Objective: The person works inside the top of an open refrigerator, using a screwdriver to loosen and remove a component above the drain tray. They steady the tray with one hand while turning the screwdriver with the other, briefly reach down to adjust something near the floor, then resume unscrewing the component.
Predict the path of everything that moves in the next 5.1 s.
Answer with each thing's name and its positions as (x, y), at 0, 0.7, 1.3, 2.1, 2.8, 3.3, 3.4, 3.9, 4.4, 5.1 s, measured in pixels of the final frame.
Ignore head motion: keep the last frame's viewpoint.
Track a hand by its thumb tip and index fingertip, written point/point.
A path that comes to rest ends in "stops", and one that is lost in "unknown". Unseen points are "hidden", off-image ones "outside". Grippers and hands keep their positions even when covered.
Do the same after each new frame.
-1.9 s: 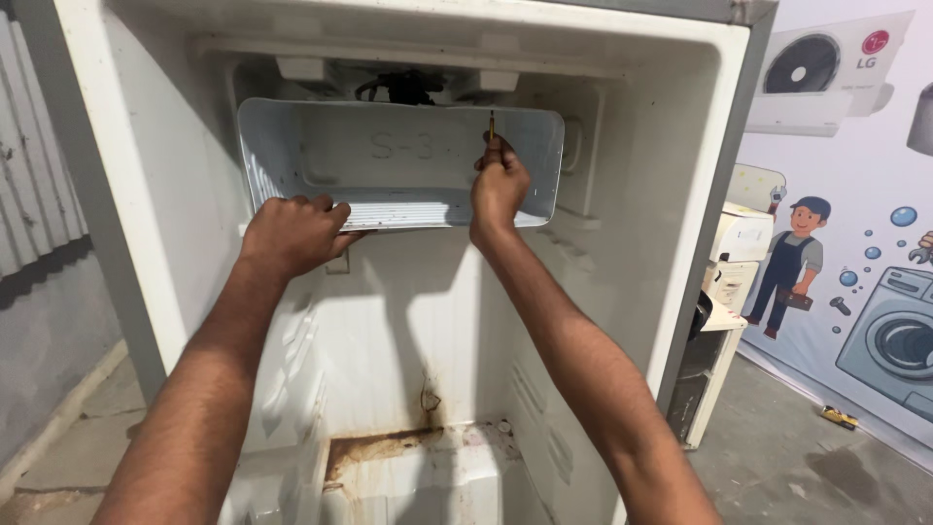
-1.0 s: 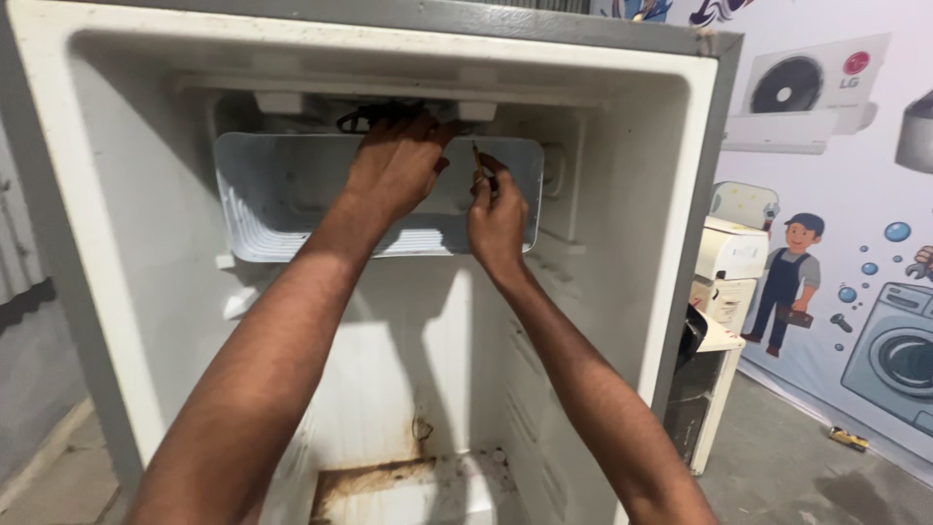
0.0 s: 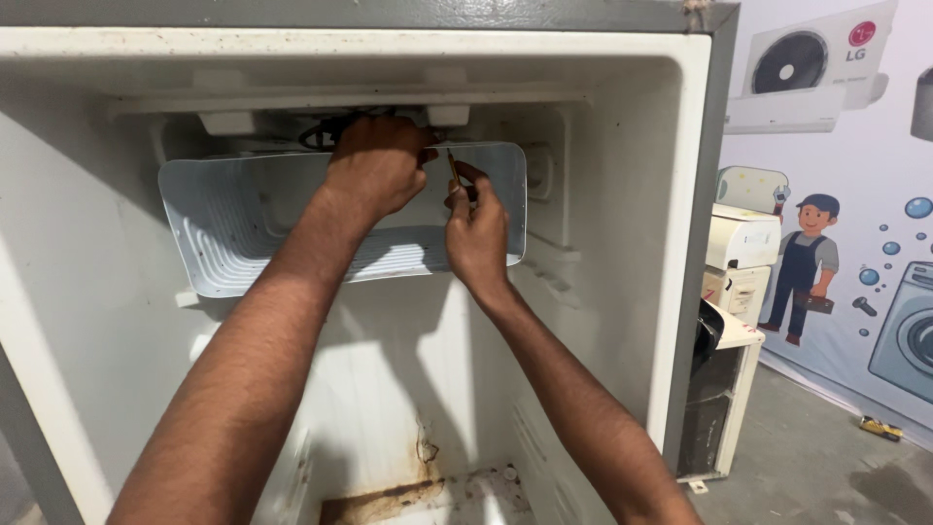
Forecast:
left hand: (425, 163)/(430, 152) (426, 152)/(423, 129) (425, 150)/(429, 137) (442, 156)/(424, 148) (433, 146)/(445, 128) (434, 146)/(442, 134) (430, 149)/(436, 131) (428, 150)/(418, 132) (429, 162)/(413, 142) (428, 153)/(414, 139)
right hand: (462, 189)/(460, 167) (459, 164)/(454, 152) (460, 166)/(446, 157) (459, 177)/(456, 170) (461, 176)/(462, 167) (459, 177)/(459, 166) (459, 175)/(459, 162) (476, 196)/(476, 160) (471, 166)/(460, 137) (474, 160)/(450, 128)

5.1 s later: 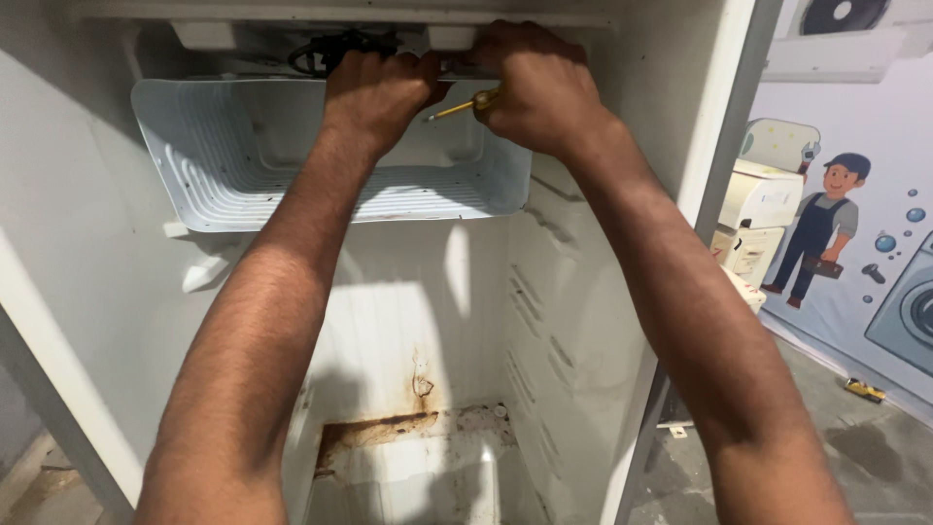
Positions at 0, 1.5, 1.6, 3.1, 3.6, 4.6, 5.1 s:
yellow screwdriver: (472, 104) outside (559, 25) outside outside (498, 101) (495, 91)
left hand: (440, 89)/(425, 72) (478, 80)/(458, 56) (469, 84)/(453, 62) (451, 90)/(419, 62) (453, 89)/(417, 81) (467, 87)/(454, 68) (467, 88)/(455, 73)
right hand: (491, 101)/(467, 61) (619, 3)/outside outside outside outside (526, 106)/(494, 69) (519, 103)/(493, 73)

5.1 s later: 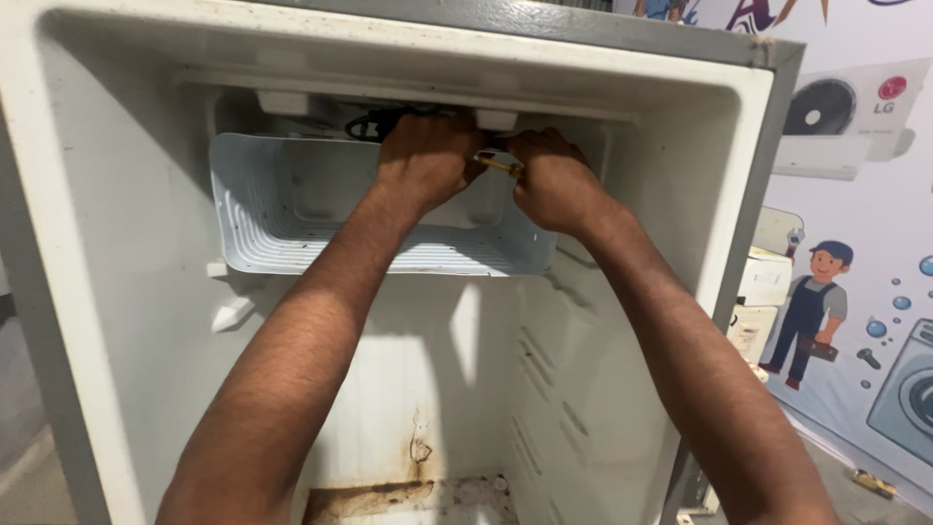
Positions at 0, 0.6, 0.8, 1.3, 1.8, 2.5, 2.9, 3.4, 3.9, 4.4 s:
yellow screwdriver: (507, 166) (503, 164) (498, 163) (508, 162) (543, 181) (518, 175) (487, 165) (492, 145) (512, 147) (542, 164)
left hand: (483, 162)/(473, 149) (469, 162)/(456, 143) (464, 166)/(444, 149) (460, 161)/(442, 150) (470, 158)/(445, 157) (457, 158)/(457, 153) (461, 168)/(453, 154) (468, 159)/(460, 143) (463, 160)/(449, 144) (464, 155)/(442, 144)
right hand: (528, 177)/(506, 151) (518, 170)/(508, 147) (512, 171)/(505, 147) (520, 172)/(511, 145) (560, 187)/(552, 138) (531, 185)/(515, 147) (507, 175)/(487, 152) (508, 160)/(477, 132) (522, 163)/(511, 125) (547, 179)/(534, 139)

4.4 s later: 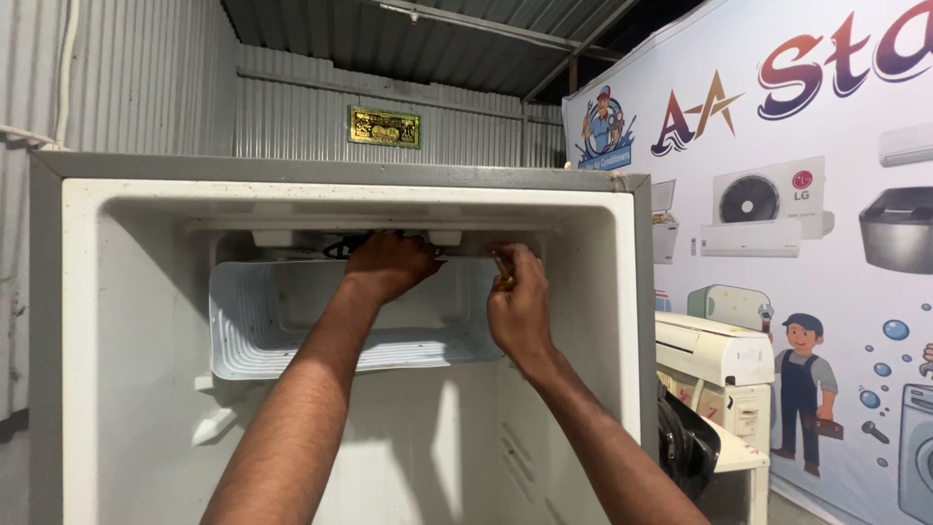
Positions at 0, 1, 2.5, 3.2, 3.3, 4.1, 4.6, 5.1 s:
yellow screwdriver: (503, 270) (449, 270) (453, 269) (495, 285) (493, 281) (468, 275) (460, 270) (473, 267)
left hand: (438, 266)/(419, 258) (445, 272)/(429, 267) (447, 271)/(424, 265) (443, 272)/(426, 265) (442, 271)/(424, 265) (452, 270)/(430, 267) (445, 264)/(430, 265) (448, 268)/(441, 257)
right hand: (509, 282)/(494, 250) (478, 286)/(458, 268) (465, 265)/(472, 260) (499, 294)/(499, 261) (496, 288)/(494, 255) (491, 265)/(468, 258) (477, 254)/(483, 258) (476, 266)/(466, 247)

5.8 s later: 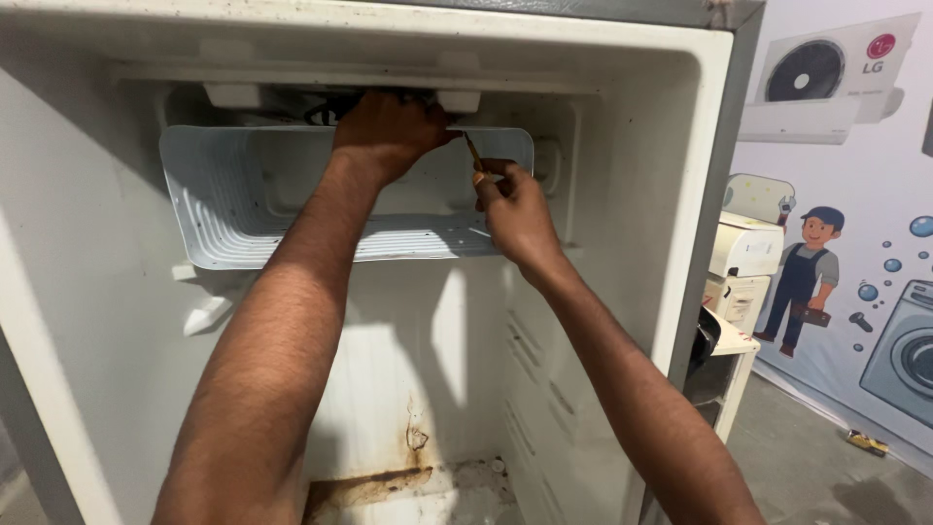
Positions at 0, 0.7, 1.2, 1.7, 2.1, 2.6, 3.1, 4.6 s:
left hand: (449, 145)/(429, 126) (450, 145)/(420, 128) (446, 145)/(422, 127) (451, 141)/(432, 123) (451, 141)/(424, 133) (452, 141)/(428, 131) (447, 140)/(426, 130) (425, 146)/(436, 123)
right hand: (481, 179)/(482, 170) (478, 171)/(478, 159) (465, 177)/(471, 166) (467, 176)/(461, 177) (471, 176)/(452, 163) (475, 179)/(457, 160) (471, 163)/(462, 152) (464, 169)/(450, 154)

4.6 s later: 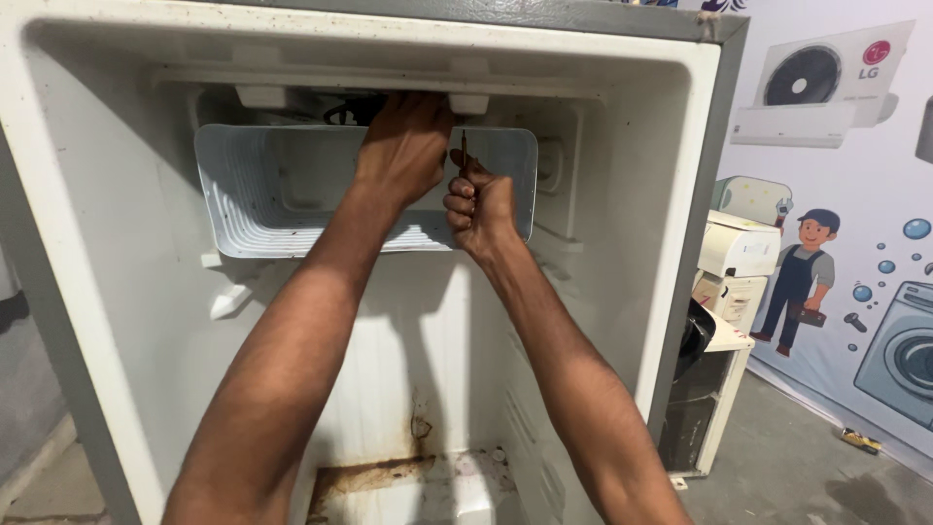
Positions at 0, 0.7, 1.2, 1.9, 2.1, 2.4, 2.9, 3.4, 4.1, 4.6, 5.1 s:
yellow screwdriver: (464, 159) (470, 160) (478, 161) (468, 159) (466, 161) (468, 159) (463, 161) (467, 160) (466, 161) (480, 154) (484, 154)
left hand: (431, 146)/(442, 124) (466, 145)/(490, 150) (476, 137)/(483, 156) (472, 141)/(461, 165) (474, 138)/(471, 162) (467, 134)/(480, 145) (475, 139)/(463, 164) (462, 139)/(478, 148) (476, 134)/(470, 150) (493, 446)/(478, 421) outside
right hand: (469, 169)/(455, 155) (480, 161)/(462, 165) (481, 169)/(481, 181) (475, 173)/(474, 177) (472, 160)/(474, 177) (472, 165)/(464, 159) (467, 170)/(471, 173) (462, 175)/(465, 158) (472, 167)/(459, 157) (488, 167)/(466, 157) (486, 167)/(482, 149)

